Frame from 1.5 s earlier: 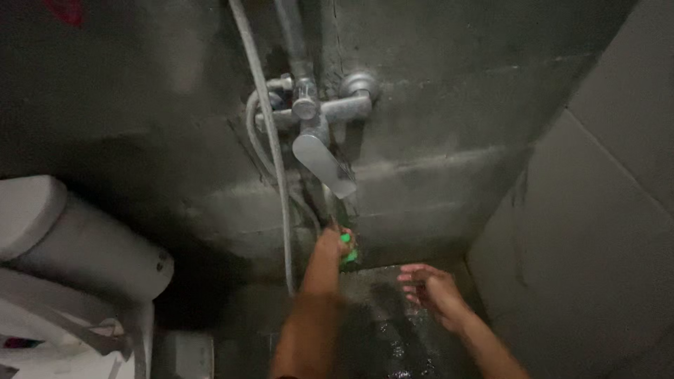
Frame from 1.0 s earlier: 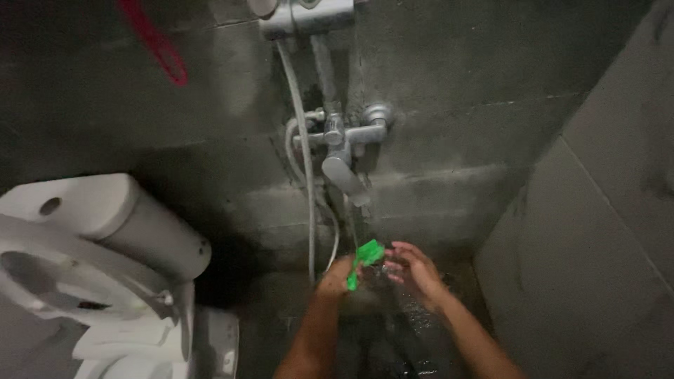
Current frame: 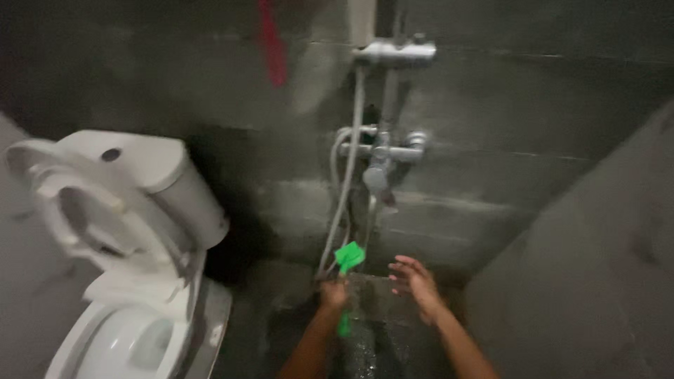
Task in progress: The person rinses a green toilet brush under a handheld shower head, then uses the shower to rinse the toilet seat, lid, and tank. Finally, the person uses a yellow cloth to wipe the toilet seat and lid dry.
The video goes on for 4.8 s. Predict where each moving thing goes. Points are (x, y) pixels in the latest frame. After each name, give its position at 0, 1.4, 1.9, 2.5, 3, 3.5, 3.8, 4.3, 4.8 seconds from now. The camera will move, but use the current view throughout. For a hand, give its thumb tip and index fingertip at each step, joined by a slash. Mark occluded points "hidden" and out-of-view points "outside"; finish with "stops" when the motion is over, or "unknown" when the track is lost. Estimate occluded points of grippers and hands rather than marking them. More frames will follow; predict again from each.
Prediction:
green toilet brush: (344, 280) (355, 268) (368, 276) (376, 280) (377, 271) (389, 281) (404, 286) (400, 289) (386, 297)
left hand: (344, 272)/(350, 284) (332, 278)/(338, 292) (358, 261)/(366, 271) (370, 276)/(369, 282) (379, 283)/(375, 287) (392, 298)/(394, 298) (378, 314)/(379, 306) (341, 304)/(348, 304) (389, 293)/(404, 302)
right hand: (405, 264)/(397, 257) (493, 242)/(453, 240) (486, 250)/(453, 249) (471, 263)/(444, 264) (457, 256)/(434, 260) (385, 302)/(377, 309) (408, 295)/(397, 307) (403, 299)/(395, 310) (389, 298)/(382, 301)

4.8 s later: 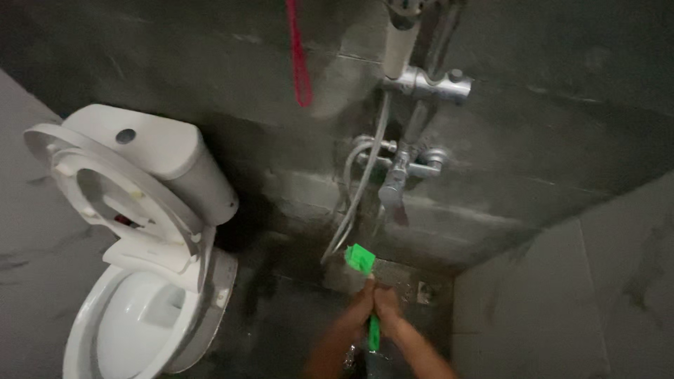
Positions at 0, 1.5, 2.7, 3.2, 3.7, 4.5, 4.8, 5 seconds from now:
green toilet brush: (371, 286) (32, 333) (156, 246) (145, 254) (129, 227) stops
left hand: (374, 281)/(387, 291) (30, 333)/(51, 339) (145, 246)/(147, 240) (137, 249)/(138, 242) (3, 316)/(8, 311) outside outside outside
right hand: (373, 285)/(366, 285) outside/(10, 360) unknown

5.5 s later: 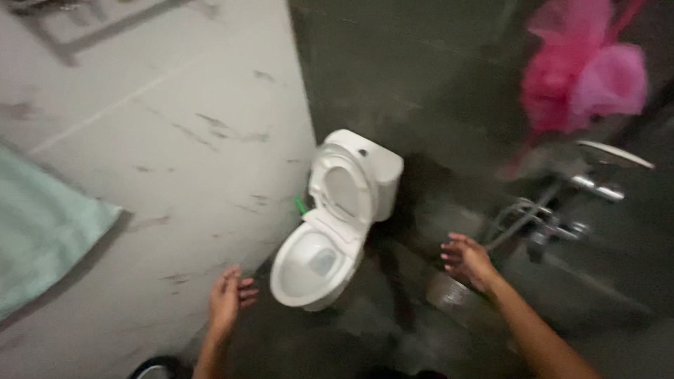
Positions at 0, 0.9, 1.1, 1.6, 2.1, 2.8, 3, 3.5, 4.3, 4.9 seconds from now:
white handheld shower head: (611, 158) (611, 158) (616, 164) (508, 187) (398, 233) (366, 279) (370, 274) (380, 236) (349, 213) (372, 186)
left hand: (234, 273)/(238, 266) (586, 195)/(570, 169) (616, 173)/(598, 149) (553, 169)/(547, 168) (428, 220)/(434, 224) (387, 280)/(389, 287) (392, 278)/(391, 283) (395, 250)/(395, 247) (332, 205)/(342, 199) (318, 211)/(319, 212)
right hand: (456, 238)/(450, 233) (529, 252)/(531, 246) (523, 254)/(527, 245) (533, 257)/(527, 266) (559, 215)/(565, 231) (565, 219)/(560, 233) (565, 216)/(561, 230) (391, 263)/(387, 258) (359, 238)/(361, 237) (372, 212)/(377, 217)

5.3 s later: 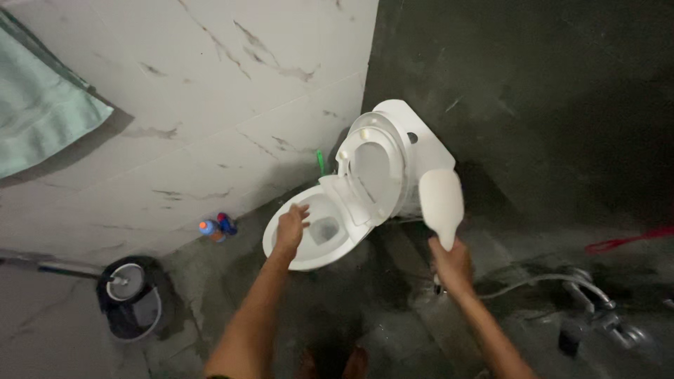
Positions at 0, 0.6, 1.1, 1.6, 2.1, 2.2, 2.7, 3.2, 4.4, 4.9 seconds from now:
white handheld shower head: (442, 208) (368, 204) (273, 201) (269, 213) (330, 215) (358, 207) (388, 193) (388, 193) (402, 222) (390, 245)
left hand: (297, 204)/(307, 203) (324, 232)/(334, 232) (259, 208)/(281, 226) (256, 221)/(271, 241) (303, 238)/(306, 231) (294, 231)/(298, 227) (253, 208)/(263, 209) (253, 210)/(264, 212) (250, 200)/(262, 203) (245, 211)/(257, 214)
right hand: (432, 239)/(433, 248) (356, 234)/(362, 235) (311, 222)/(307, 223) (292, 204)/(288, 207) (319, 240)/(324, 239) (340, 236)/(345, 237) (365, 218)/(367, 222) (368, 219)/(372, 224) (388, 250)/(396, 254) (373, 269)/(379, 274)

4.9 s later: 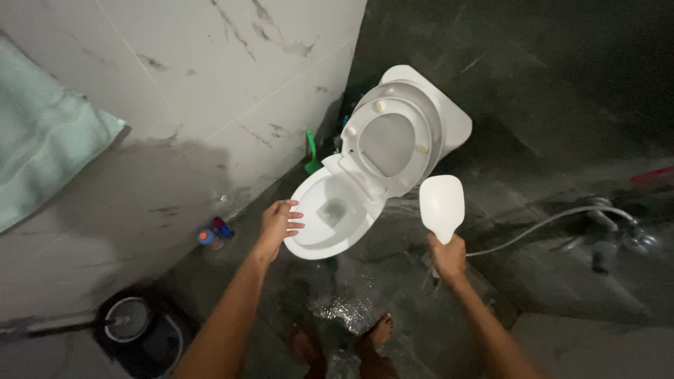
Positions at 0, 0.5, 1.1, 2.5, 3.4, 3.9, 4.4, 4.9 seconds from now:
white handheld shower head: (442, 208) (404, 198) (351, 215) (381, 192) (386, 217) (414, 204) (423, 196) (477, 168)
left hand: (288, 204)/(297, 204) (281, 230)/(290, 230) (264, 237)/(272, 236) (262, 232)/(271, 233) (263, 235)/(272, 235) (268, 235)/(277, 236) (304, 229)/(312, 230) (409, 158)/(405, 160)
right hand: (431, 234)/(434, 239) (397, 227)/(401, 230) (358, 244)/(362, 244) (375, 218)/(378, 223) (388, 245)/(391, 245) (407, 231)/(411, 232) (416, 222)/(419, 226) (470, 195)/(470, 200)

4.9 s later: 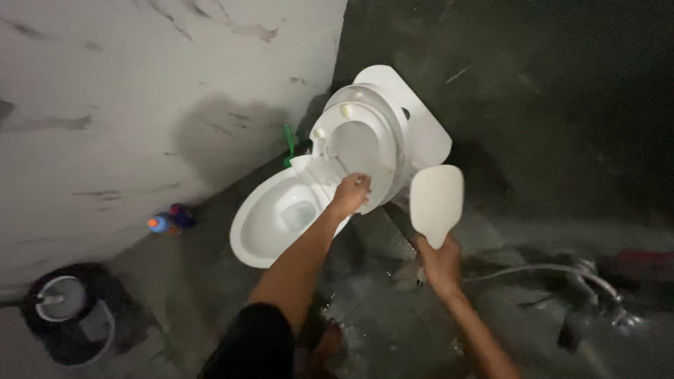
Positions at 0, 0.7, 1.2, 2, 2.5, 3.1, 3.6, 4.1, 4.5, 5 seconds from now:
white handheld shower head: (436, 206) (449, 208) (440, 204) (425, 194) (400, 182) (409, 231) (399, 208) (414, 162) (381, 189) (364, 196)
white toilet seat ring: (355, 151) (359, 150) (356, 154) (346, 159) (340, 166) (345, 158) (350, 160) (340, 169) (321, 182) (301, 198)
left hand: (369, 179)/(367, 179) (396, 132)/(383, 143) (395, 137)/(388, 148) (375, 142)/(369, 149) (349, 140)/(355, 145) (366, 131)/(371, 141) (378, 140)/(370, 145) (350, 140)/(352, 151) (311, 158)/(321, 171) (272, 186)/(273, 183)
right hand: (421, 238)/(423, 242) (433, 240)/(436, 244) (426, 235)/(429, 239) (409, 226)/(415, 225) (389, 216)/(394, 209) (396, 256)/(405, 255) (390, 240)/(395, 238) (403, 194)/(409, 193) (372, 220)/(375, 214) (355, 226)/(360, 220)

